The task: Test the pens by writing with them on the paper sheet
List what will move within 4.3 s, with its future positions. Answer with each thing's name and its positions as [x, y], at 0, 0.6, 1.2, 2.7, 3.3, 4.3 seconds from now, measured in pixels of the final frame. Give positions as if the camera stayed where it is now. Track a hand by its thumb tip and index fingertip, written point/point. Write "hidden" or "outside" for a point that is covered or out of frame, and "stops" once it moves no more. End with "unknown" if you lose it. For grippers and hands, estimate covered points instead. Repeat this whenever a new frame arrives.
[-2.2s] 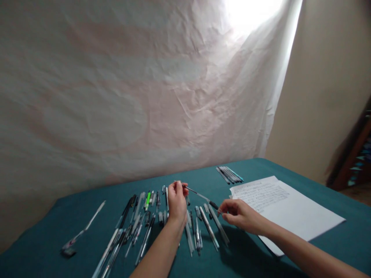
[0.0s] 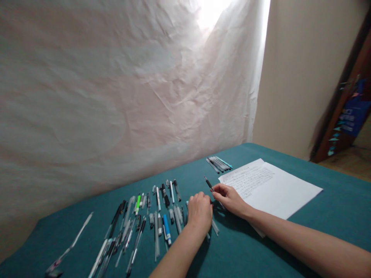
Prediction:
clear pen with black grip: [214, 193] [213, 193] [212, 196] [211, 194] [212, 195] [251, 163]
left hand: [212, 205]/[210, 204] [197, 182]/[199, 184] [193, 181]/[195, 183] [197, 187]/[197, 183] [197, 187]/[197, 183] [264, 250]/[253, 217]
right hand: [215, 194]/[212, 194] [213, 195]/[211, 194] [212, 199]/[208, 198] [213, 196]/[212, 198] [212, 199]/[212, 198] [250, 163]/[244, 161]

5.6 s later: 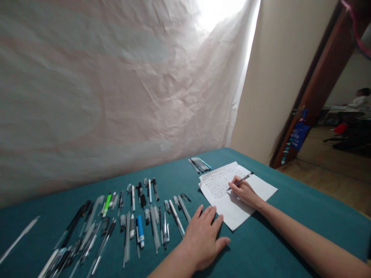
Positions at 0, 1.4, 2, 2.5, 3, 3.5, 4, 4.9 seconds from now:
clear pen with black grip: [240, 181] [240, 181] [241, 180] [241, 181] [207, 201] [181, 200] [178, 201] [176, 201]
black pen cap: [186, 197] [186, 197] [186, 197] [186, 197] [186, 197] [184, 193] [180, 187] [175, 188]
left hand: [233, 242]/[228, 217] [233, 244]/[227, 217] [232, 244]/[226, 217] [232, 243]/[226, 217] [221, 229]/[214, 227] [215, 225]/[212, 226] [178, 184]/[181, 185] [173, 182]/[175, 184]
right hand: [231, 183]/[234, 188] [231, 185]/[234, 189] [232, 183]/[234, 188] [231, 183]/[235, 188] [203, 191]/[199, 190] [187, 193]/[184, 188] [185, 188]/[185, 180] [190, 182]/[188, 187]

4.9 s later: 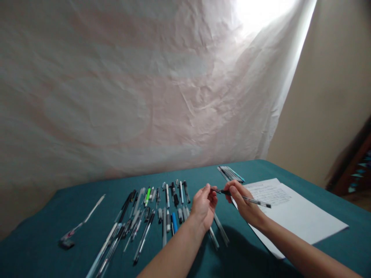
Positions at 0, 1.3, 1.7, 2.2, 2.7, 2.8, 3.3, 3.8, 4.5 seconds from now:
clear pen with black grip: [246, 199] [224, 188] [213, 187] [238, 172] stops
black pen cap: [216, 191] [205, 186] [197, 184] [231, 166] [232, 168] stops
frosted translucent pen: [221, 229] [221, 229] [221, 229] [221, 229] [221, 229] [221, 229] [218, 223] [223, 210] [214, 211]
left hand: [210, 185]/[212, 187] [200, 183]/[199, 185] [194, 181]/[193, 183] [196, 183]/[196, 185] [199, 183]/[199, 184] [198, 185]/[200, 188] [207, 206]/[206, 210] [208, 207]/[208, 212] [214, 206]/[212, 204]
right hand: [230, 188]/[227, 193] [225, 188]/[225, 190] [226, 191]/[224, 191] [246, 175]/[248, 179] [245, 176]/[245, 180] [240, 177]/[239, 180] [216, 221]/[214, 207] [231, 219]/[224, 211] [215, 221]/[215, 226]

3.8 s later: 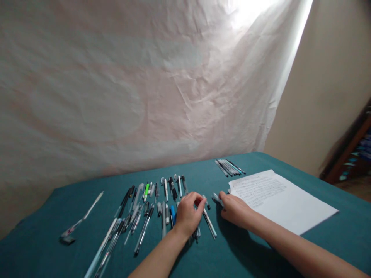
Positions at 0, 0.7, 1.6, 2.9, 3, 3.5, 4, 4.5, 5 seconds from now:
frosted translucent pen: [220, 202] [211, 203] [184, 187] [197, 191] [198, 192] stops
thin pen refill: hidden [221, 227] [207, 194] hidden hidden hidden hidden hidden hidden
small black pen end plug: [209, 207] [209, 207] [209, 207] hidden hidden hidden [218, 192] stops
left hand: [205, 200]/[205, 204] [211, 198]/[209, 197] [180, 183]/[180, 185] [192, 190]/[194, 191] [193, 191]/[194, 191] stops
right hand: [228, 210]/[222, 203] [212, 213]/[212, 217] [217, 201]/[213, 205] [211, 210]/[207, 210] [211, 211]/[208, 210] [220, 208]/[217, 207] [221, 195]/[217, 194] stops

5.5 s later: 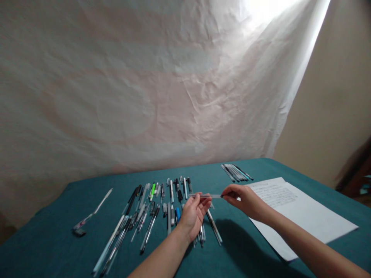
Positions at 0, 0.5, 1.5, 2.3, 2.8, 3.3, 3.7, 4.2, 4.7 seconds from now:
frosted translucent pen: [205, 196] [202, 194] [203, 193] [204, 194] [204, 195] [206, 193] [207, 194] [209, 191] [233, 188]
small black pen end plug: [223, 196] [219, 194] [220, 193] [221, 195] [221, 195] [221, 194] [222, 193] [223, 192] [251, 189]
left hand: [200, 195]/[200, 194] [197, 194]/[198, 193] [198, 193]/[198, 192] [198, 193]/[199, 193] [199, 194]/[199, 193] [202, 193]/[203, 192] [203, 193]/[203, 191] [202, 192]/[203, 191] [221, 199]/[225, 199]
right hand: [225, 197]/[223, 198] [221, 196]/[219, 195] [222, 197]/[221, 198] [223, 194]/[223, 201] [223, 195]/[223, 201] [224, 193]/[226, 205] [225, 192]/[226, 208] [227, 189]/[226, 203] [231, 186]/[222, 186]

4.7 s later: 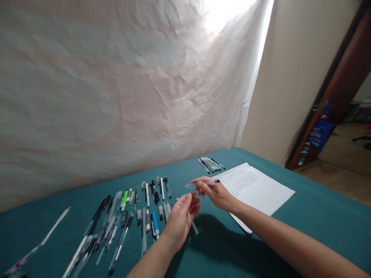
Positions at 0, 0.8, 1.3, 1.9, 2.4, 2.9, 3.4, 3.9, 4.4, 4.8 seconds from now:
frosted translucent pen: [202, 184] [255, 183] [254, 185] [255, 184] [255, 184] [256, 184] [240, 191] [193, 201] [199, 194] [205, 203]
small black pen end plug: [217, 181] [267, 176] [265, 178] [266, 177] [266, 177] [268, 176] [253, 196] [242, 204] [229, 212] [218, 220]
translucent pen cap: [188, 200] [188, 200] [188, 200] [188, 200] [188, 200] [188, 200] [188, 200] [186, 193] [185, 186] [184, 181]
left hand: [192, 196]/[197, 195] [242, 233]/[240, 212] [242, 233]/[240, 213] unknown
right hand: [200, 182]/[192, 183] [244, 186]/[246, 191] [244, 188]/[247, 192] [245, 188]/[248, 192] [245, 188]/[247, 192] [246, 187]/[249, 191] [226, 189]/[224, 191] [189, 205]/[184, 198] [189, 196]/[188, 190] [196, 201]/[189, 194]

